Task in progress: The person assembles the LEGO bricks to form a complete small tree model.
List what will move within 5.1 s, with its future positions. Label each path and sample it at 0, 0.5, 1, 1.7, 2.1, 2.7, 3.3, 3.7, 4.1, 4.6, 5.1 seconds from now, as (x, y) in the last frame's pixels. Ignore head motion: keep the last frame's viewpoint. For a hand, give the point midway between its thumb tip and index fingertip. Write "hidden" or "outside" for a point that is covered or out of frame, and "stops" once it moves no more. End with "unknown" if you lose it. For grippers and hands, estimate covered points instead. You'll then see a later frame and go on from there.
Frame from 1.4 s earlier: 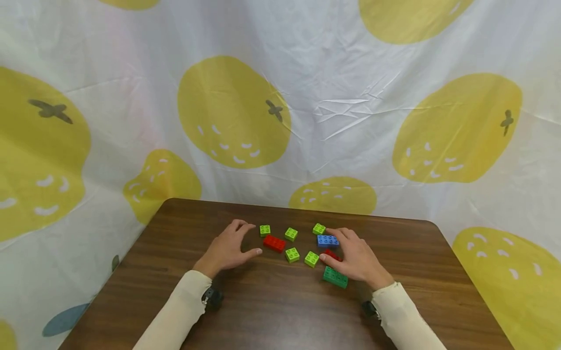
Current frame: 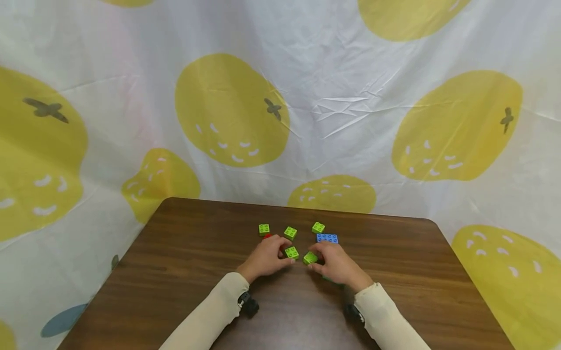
lime green square brick: (292, 253) (294, 256) (294, 266) (294, 283) (296, 288) stops
lime green square brick: (310, 258) (309, 260) (310, 261) (301, 279) (300, 280) stops
left hand: (296, 248) (297, 253) (296, 261) (297, 276) (300, 278) (299, 279) (299, 280) (298, 279) (297, 278) (287, 250) (271, 226)
right hand: (310, 254) (309, 255) (308, 254) (302, 273) (300, 274) stops

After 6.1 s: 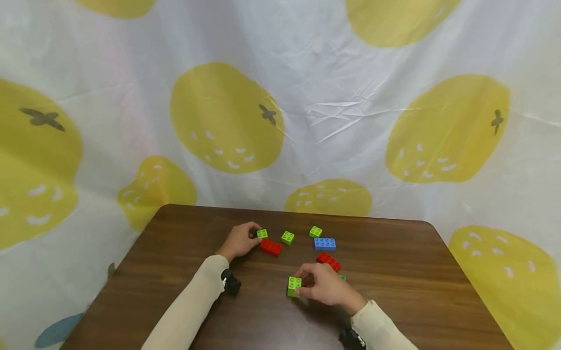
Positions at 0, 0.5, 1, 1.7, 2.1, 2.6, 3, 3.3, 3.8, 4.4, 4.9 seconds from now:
lime green square brick: (262, 234) (259, 236) (269, 242) (290, 272) (293, 277) stops
left hand: (265, 231) (264, 233) (273, 240) (293, 267) (296, 273) (300, 274) stops
right hand: (296, 281) (297, 281) (296, 280) (297, 281) (298, 281) (298, 282) (298, 282) (298, 282) (298, 284) (298, 283) (305, 272)

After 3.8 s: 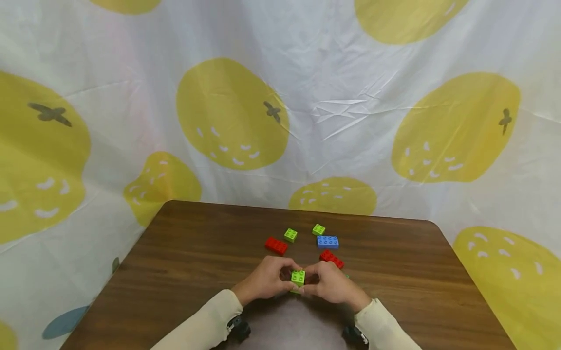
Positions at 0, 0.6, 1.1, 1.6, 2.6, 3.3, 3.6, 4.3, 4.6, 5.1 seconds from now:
left hand: (302, 274) (302, 275) (301, 274) (301, 275) (302, 274) (298, 273) (295, 267) (282, 239) (282, 242) (282, 244)
right hand: (301, 281) (301, 281) (308, 270) (321, 253) (317, 263) (301, 273) stops

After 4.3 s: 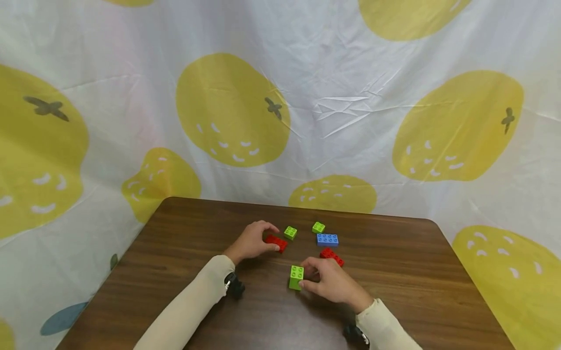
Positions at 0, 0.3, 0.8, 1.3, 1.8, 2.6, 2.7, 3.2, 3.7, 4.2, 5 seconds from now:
red rectangular brick: (276, 243) (276, 244) (273, 244) (277, 251) (284, 265) stops
dark green rectangular brick: (336, 271) (336, 271) (336, 271) (336, 271) (336, 271) (336, 271) (336, 271) (336, 271) (336, 271) (333, 274) (324, 264)
left hand: (282, 237) (282, 240) (282, 241) (287, 249) (295, 261) stops
right hand: (301, 271) (300, 271) (301, 272) (301, 272) (301, 273) (301, 274) (301, 273) (303, 270) (315, 259) (326, 265) (320, 259)

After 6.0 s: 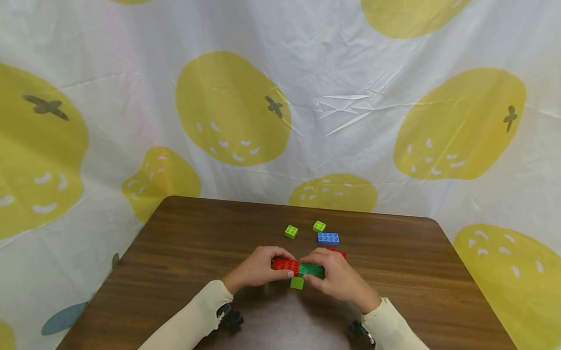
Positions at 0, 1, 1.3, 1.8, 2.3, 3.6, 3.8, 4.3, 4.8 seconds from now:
red rectangular brick: (337, 252) (337, 252) (337, 252) (337, 252) hidden (330, 254) (326, 250) (317, 248) (300, 259)
right hand: (304, 264) (304, 266) (303, 267) (304, 267) (309, 256) (330, 249) (327, 245) (316, 243) (298, 253)

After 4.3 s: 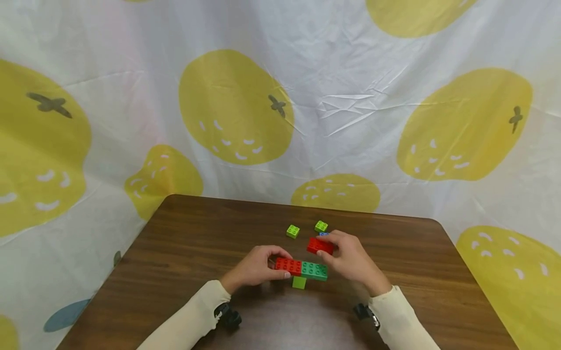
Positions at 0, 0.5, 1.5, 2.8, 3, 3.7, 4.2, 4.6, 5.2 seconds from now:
red rectangular brick: (320, 247) (303, 258) (295, 262) stops
right hand: (318, 243) (300, 252) (294, 258) (296, 259) (295, 259) (296, 261) (306, 251) (318, 231) (320, 220)

